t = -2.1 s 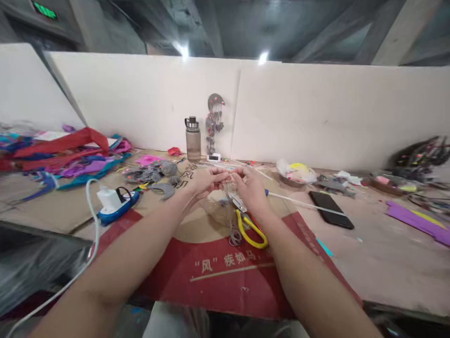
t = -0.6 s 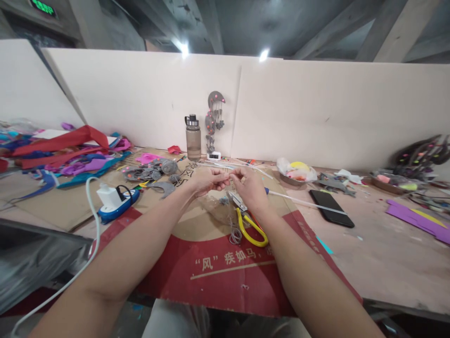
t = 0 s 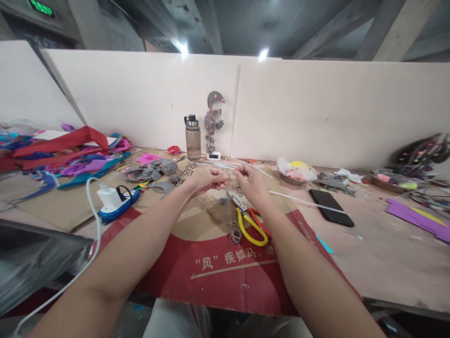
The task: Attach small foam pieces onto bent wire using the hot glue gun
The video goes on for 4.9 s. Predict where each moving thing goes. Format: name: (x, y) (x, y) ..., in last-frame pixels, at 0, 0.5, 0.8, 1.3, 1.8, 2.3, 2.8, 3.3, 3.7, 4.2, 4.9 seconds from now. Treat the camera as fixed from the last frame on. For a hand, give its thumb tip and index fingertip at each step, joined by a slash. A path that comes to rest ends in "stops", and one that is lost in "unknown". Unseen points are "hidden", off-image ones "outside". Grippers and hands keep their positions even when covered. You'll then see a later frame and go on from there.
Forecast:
small gray foam piece: (222, 200) (222, 200) (222, 200) (222, 200) (222, 200) (222, 200) (222, 200) (222, 200) (222, 200) (225, 199) (226, 179)
left hand: (230, 178)/(227, 181) (230, 179)/(229, 183) (230, 177)/(228, 181) (223, 167)/(220, 171) (227, 171)/(225, 180) (228, 177)/(228, 185) (226, 177)/(225, 184) (222, 182)/(216, 188) (229, 182)/(224, 189) (221, 201)/(221, 199) (228, 183)/(226, 183)
right hand: (236, 172)/(235, 176) (231, 176)/(229, 181) (234, 173)/(233, 175) (207, 192)/(216, 204) (231, 172)/(228, 167) (231, 174)/(229, 177) (228, 174)/(224, 175) (227, 182)/(223, 185) (234, 177)/(234, 179) (239, 181)/(232, 181) (226, 182)/(229, 173)

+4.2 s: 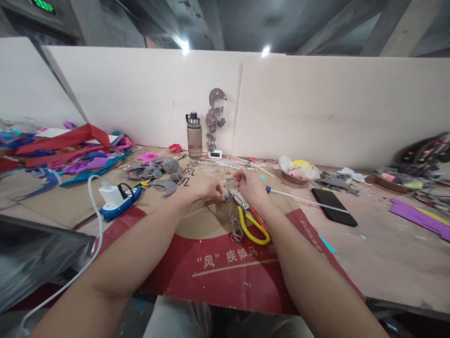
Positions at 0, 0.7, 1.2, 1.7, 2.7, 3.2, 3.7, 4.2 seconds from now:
blue hot glue gun: (267, 190) (267, 190) (267, 190) (267, 190) hidden hidden hidden (246, 168)
small gray foam piece: (226, 197) (228, 177) (229, 174) (225, 167) (225, 165) (222, 163) (224, 167) (224, 166)
left hand: (222, 200)/(222, 198) (229, 182)/(228, 182) (227, 175)/(226, 175) (225, 166)/(223, 166) (224, 163)/(223, 163) (220, 162)/(221, 163) (225, 165)/(223, 166) (225, 166)/(224, 165)
right hand: (241, 180)/(234, 179) (228, 180)/(231, 171) (237, 179)/(234, 173) (242, 176)/(237, 179) unknown

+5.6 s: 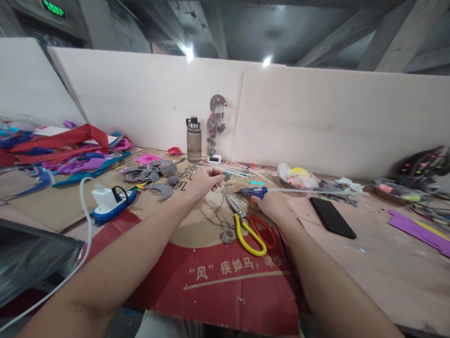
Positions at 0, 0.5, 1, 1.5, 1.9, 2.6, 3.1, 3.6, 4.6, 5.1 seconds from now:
blue hot glue gun: (255, 192) (265, 198) stops
small gray foam piece: (227, 177) (227, 176) (232, 182) (234, 182) (235, 183) (229, 185) (230, 185) (231, 183) (198, 158) (188, 146)
thin brown wire strand with tangled coil: (225, 225) (228, 225) (232, 226) (232, 228) (231, 229) (233, 231) (238, 233) (239, 233) (241, 226) (217, 217)
left hand: (226, 177)/(224, 176) (225, 179)/(226, 176) (231, 183)/(231, 181) (235, 185)/(236, 182) (236, 185)/(236, 185) (231, 182)/(228, 183) (233, 181)/(229, 183) (232, 180)/(227, 182) (198, 156)/(196, 157) (186, 145)/(184, 148)
right hand: (256, 196)/(261, 199) (228, 186)/(234, 180) (237, 180)/(236, 183) (239, 178)/(238, 189) (238, 176)/(239, 190) (233, 182)/(235, 195) (234, 183)/(235, 196) (235, 181)/(235, 184) (237, 179)/(234, 185) (253, 186)/(254, 195)

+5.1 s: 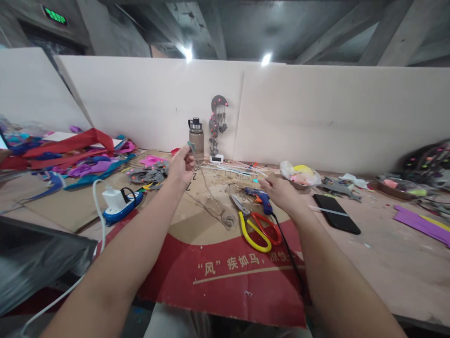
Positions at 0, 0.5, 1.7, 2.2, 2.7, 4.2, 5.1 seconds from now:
blue hot glue gun: (259, 196) hidden (245, 172) (244, 172) hidden hidden hidden
small gray foam piece: (191, 146) (220, 163) (223, 168) (222, 169) (225, 170) (239, 181) (241, 181)
thin brown wire strand with tangled coil: (221, 215) (224, 214) (225, 215) (225, 215) (225, 215) (230, 216) (231, 214)
left hand: (189, 146)/(187, 149) (221, 164)/(218, 165) (224, 167)/(220, 171) (223, 166)/(219, 170) (227, 169)/(224, 170) (238, 184)/(241, 182) (244, 184)/(244, 185)

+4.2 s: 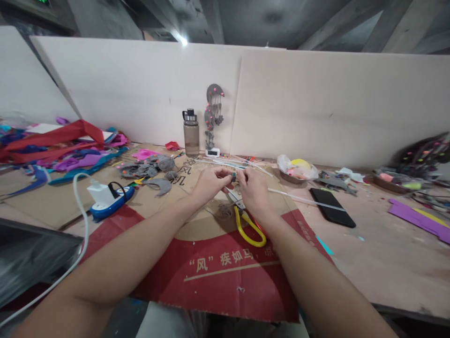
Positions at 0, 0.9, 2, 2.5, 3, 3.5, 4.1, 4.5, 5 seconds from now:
small gray foam piece: (234, 176) (236, 175) (234, 177) (234, 179) (234, 179) (235, 180) (221, 173) (219, 168) (218, 163)
left hand: (233, 178)/(236, 176) (240, 178)/(239, 179) (233, 180)/(235, 178) (232, 178)/(234, 178) (233, 177)/(232, 178) (234, 176)/(234, 177) (223, 168)/(221, 171) (219, 164)/(215, 166) (217, 163)/(215, 162)
right hand: (239, 171)/(239, 181) (238, 170)/(236, 179) (236, 175)/(236, 179) (237, 174)/(238, 180) (241, 168)/(237, 173) (239, 171)/(236, 174) (239, 175)/(233, 184) (264, 182)/(259, 184) (247, 203)/(246, 205)

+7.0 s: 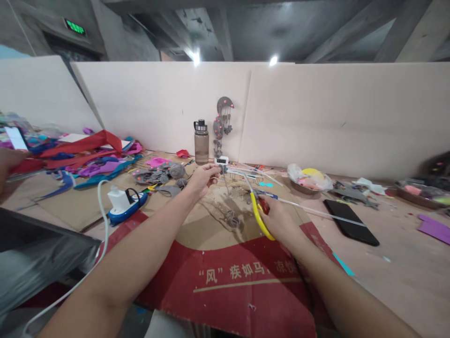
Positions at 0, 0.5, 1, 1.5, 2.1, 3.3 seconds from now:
scissors with yellow and red handles: (256, 201) (253, 213) (257, 216) stops
small gray foam piece: (224, 169) (230, 171) (234, 177) (240, 180) stops
left hand: (222, 169)/(219, 168) (228, 172)/(226, 170) (232, 180)/(234, 177) (240, 182)/(237, 181) stops
right hand: (255, 208)/(252, 200) (256, 214)/(256, 214) (233, 185)/(245, 177) (244, 180)/(243, 183) (244, 182)/(243, 186) (245, 186)/(243, 188)

